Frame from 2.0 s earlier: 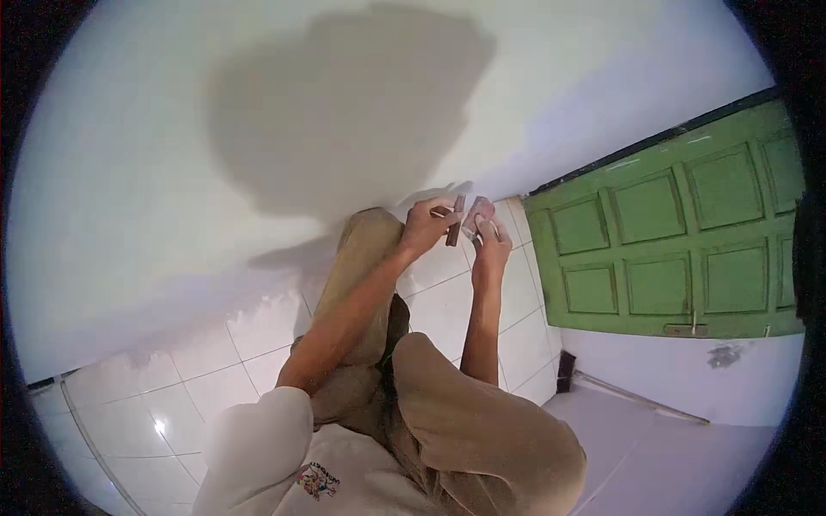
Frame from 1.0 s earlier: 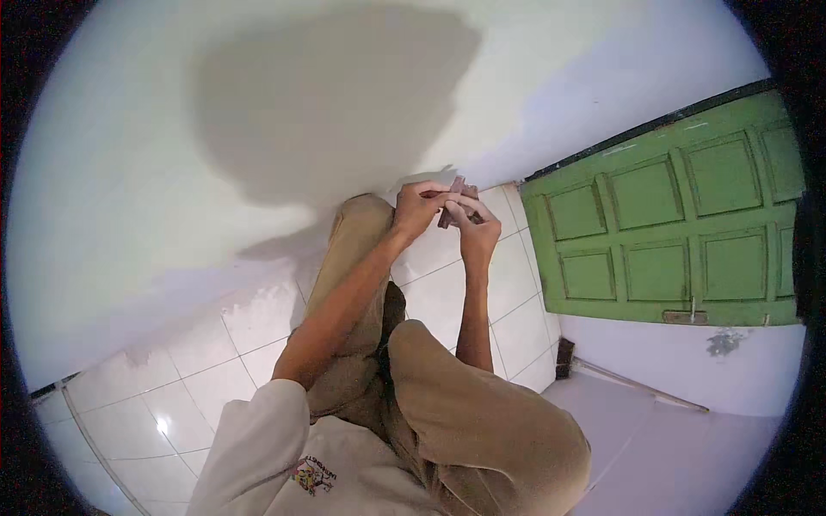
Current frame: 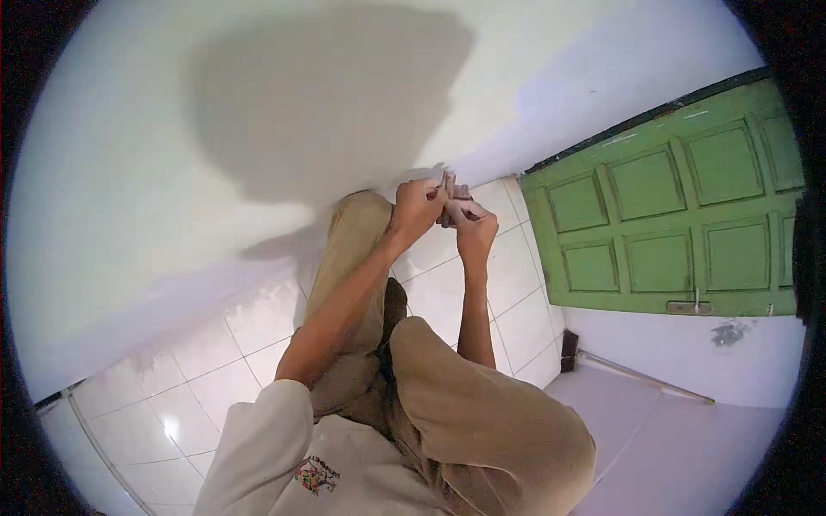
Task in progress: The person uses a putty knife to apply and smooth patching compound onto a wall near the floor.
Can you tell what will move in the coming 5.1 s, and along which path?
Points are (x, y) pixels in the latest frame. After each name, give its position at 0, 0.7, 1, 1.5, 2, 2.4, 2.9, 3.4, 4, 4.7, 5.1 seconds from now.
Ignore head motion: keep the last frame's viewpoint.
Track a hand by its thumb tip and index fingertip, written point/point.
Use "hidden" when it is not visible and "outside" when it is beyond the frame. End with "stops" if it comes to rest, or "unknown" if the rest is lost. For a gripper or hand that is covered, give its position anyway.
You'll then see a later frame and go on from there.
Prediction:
left hand: (446, 191)/(440, 195) (446, 186)/(444, 192) (442, 185)/(440, 188) (451, 187)/(452, 176) (443, 183)/(436, 183) (453, 192)/(445, 190) (446, 183)/(437, 181) (447, 192)/(443, 188) (445, 190)/(441, 192) (446, 189)/(446, 195) (444, 189)/(439, 195)
right hand: (450, 203)/(451, 201) (455, 200)/(455, 200) (453, 199)/(451, 199) (453, 203)/(451, 203) (460, 205)/(459, 201) (463, 206)/(463, 203) (460, 200)/(458, 198) (466, 203)/(466, 200) (463, 204)/(462, 203) (468, 205)/(468, 200) (462, 203)/(462, 203)

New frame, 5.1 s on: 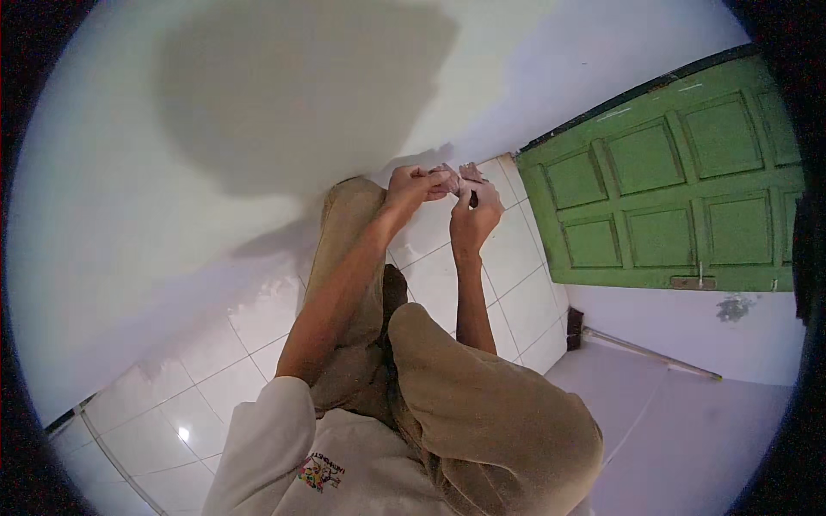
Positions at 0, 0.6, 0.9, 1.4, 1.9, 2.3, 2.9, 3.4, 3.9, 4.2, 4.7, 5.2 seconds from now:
narrow reddish-brown putty scraper: (445, 178) (447, 194) (441, 194) hidden hidden hidden hidden hidden hidden hidden hidden (435, 198)
wide reddish-brown putty scraper: (471, 178) (484, 169) (493, 128) (474, 130) (473, 129) (479, 127) (453, 125) (464, 135) (467, 136) (461, 137) (464, 142) (509, 158)
left hand: (445, 172)/(441, 178) (440, 183)/(439, 172) (434, 181)/(430, 177) (434, 226)/(422, 222) (433, 222)/(423, 217) (434, 227)/(425, 219) (424, 228)/(418, 217) (431, 223)/(424, 217) (437, 222)/(431, 211) (431, 226)/(424, 216) (431, 221)/(425, 211) (432, 206)/(430, 201)
right hand: (465, 185)/(465, 185) (480, 169)/(494, 159) (487, 129)/(496, 123) (460, 130)/(483, 128) (456, 126)/(476, 128) (471, 118)/(483, 128) (440, 128)/(456, 127) (461, 129)/(475, 130) (473, 131)/(478, 130) (467, 133)/(468, 132) (465, 139)/(472, 139) (509, 156)/(510, 149)

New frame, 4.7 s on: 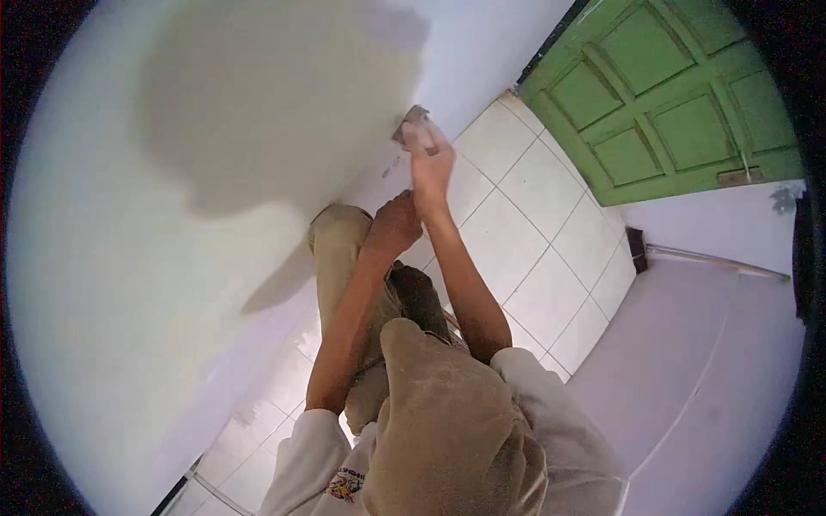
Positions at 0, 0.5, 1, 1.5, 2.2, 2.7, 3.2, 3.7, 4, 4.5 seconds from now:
narrow reddish-brown putty scraper: hidden (416, 191) (399, 198) (386, 196) (408, 177) (407, 188) (439, 232) (419, 224) stops
wide reddish-brown putty scraper: (412, 126) (464, 124) (444, 123) (458, 132) (449, 134) (449, 140) (440, 116) (429, 105) (424, 141) (412, 122)
left hand: (422, 215)/(415, 206) (415, 202)/(412, 196) (400, 191)/(394, 184) (383, 190)/(379, 183) (392, 168)/(391, 163) (401, 185)/(401, 181) (438, 230)/(429, 224) (416, 222)/(407, 218) (417, 225)/(410, 217) (410, 223)/(401, 214)
right hand: (406, 127)/(423, 116) (462, 122)/(463, 112) (449, 125)/(448, 120) (466, 122)/(460, 118) (447, 137)/(444, 136) (447, 141)/(443, 135) (440, 125)/(445, 127) (430, 112)/(435, 117) (425, 150)/(428, 151) (410, 131)/(418, 123)

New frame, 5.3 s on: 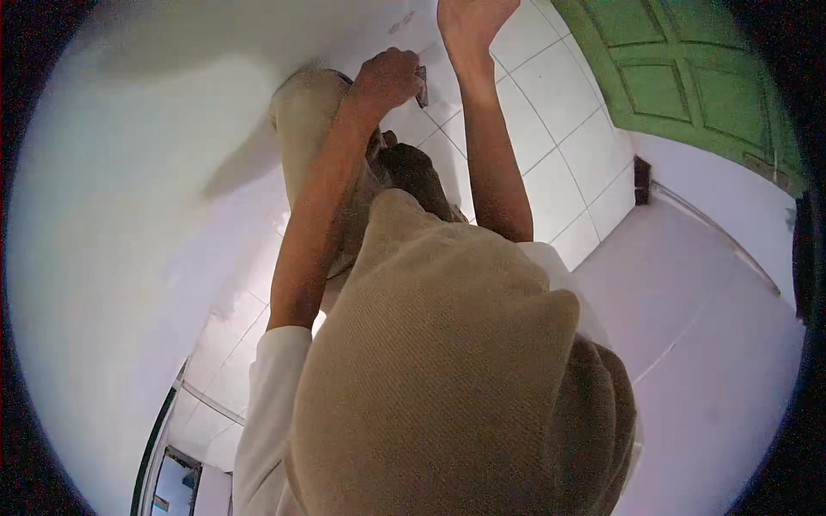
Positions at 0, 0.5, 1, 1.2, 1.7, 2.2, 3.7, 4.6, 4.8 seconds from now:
narrow reddish-brown putty scraper: (421, 85) (438, 82) (433, 89) (438, 85) (427, 91) (417, 101) stops
wide reddish-brown putty scraper: outside outside outside (442, 2) outside (433, 7) (424, 19) outside outside
left hand: (419, 81)/(408, 69) (439, 81)/(426, 80) (433, 83)/(424, 80) (436, 77)/(428, 77) (430, 76)/(420, 77) (417, 100)/(411, 85) (418, 83)/(407, 85) stops
right hand: outside outside outside (445, 6)/(448, 7) outside (421, 12)/(425, 15) (421, 22)/(425, 26) outside outside

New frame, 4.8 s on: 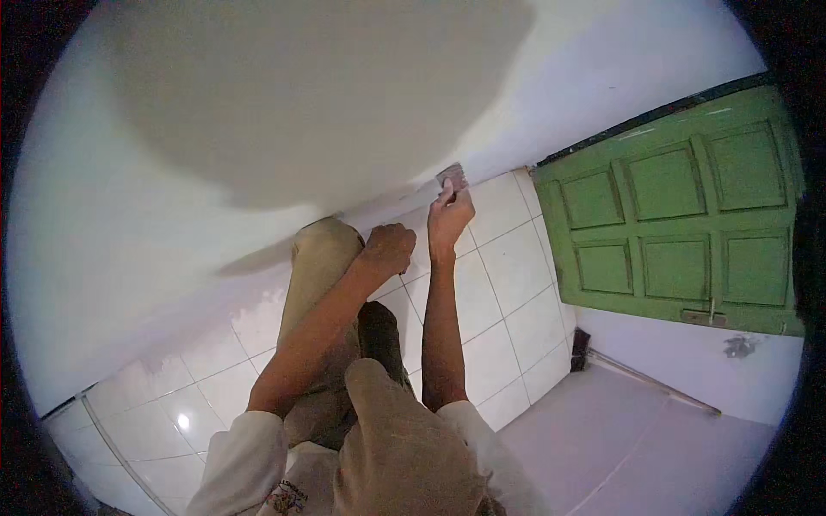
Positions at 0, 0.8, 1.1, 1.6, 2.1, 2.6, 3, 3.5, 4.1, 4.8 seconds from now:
narrow reddish-brown putty scraper: (404, 263) hidden hidden (429, 196) (413, 183) (413, 183) (421, 181) (410, 181) (417, 182) (417, 181)
wide reddish-brown putty scraper: (452, 181) (445, 196) (487, 164) (473, 174) (456, 167) (492, 163) (455, 180) (468, 152) (489, 158) (495, 157)
left hand: (408, 251)/(399, 248) (405, 257)/(398, 252) (404, 258)/(395, 253) (427, 201)/(421, 206) (404, 192)/(413, 192) (403, 189)/(413, 191) (412, 188)/(421, 191) (399, 186)/(410, 189) stops
right hand: (448, 181)/(447, 180) (448, 187)/(440, 199) (493, 161)/(475, 177) (475, 171)/(465, 178) (457, 162)/(448, 178) (492, 163)/(481, 178) (456, 182)/(459, 190) (468, 155)/(466, 161) (485, 158)/(479, 167) (496, 154)/(484, 160)

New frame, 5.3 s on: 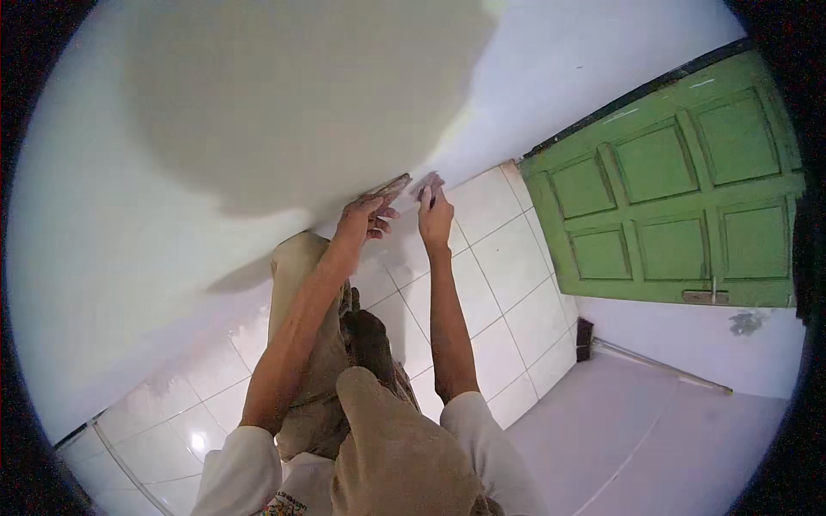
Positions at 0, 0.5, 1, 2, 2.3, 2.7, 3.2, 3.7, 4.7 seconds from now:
wide reddish-brown putty scraper: (427, 187) (477, 151) (438, 175) (449, 164) (441, 191) (444, 191) (450, 175) (451, 154) (436, 175)
right hand: (428, 187)/(432, 183) (472, 149)/(460, 168) (437, 171)/(433, 180) (441, 158)/(434, 175) (437, 186)/(432, 193) (437, 186)/(431, 197) (440, 168)/(437, 186) (442, 151)/(436, 165) (429, 170)/(423, 185)

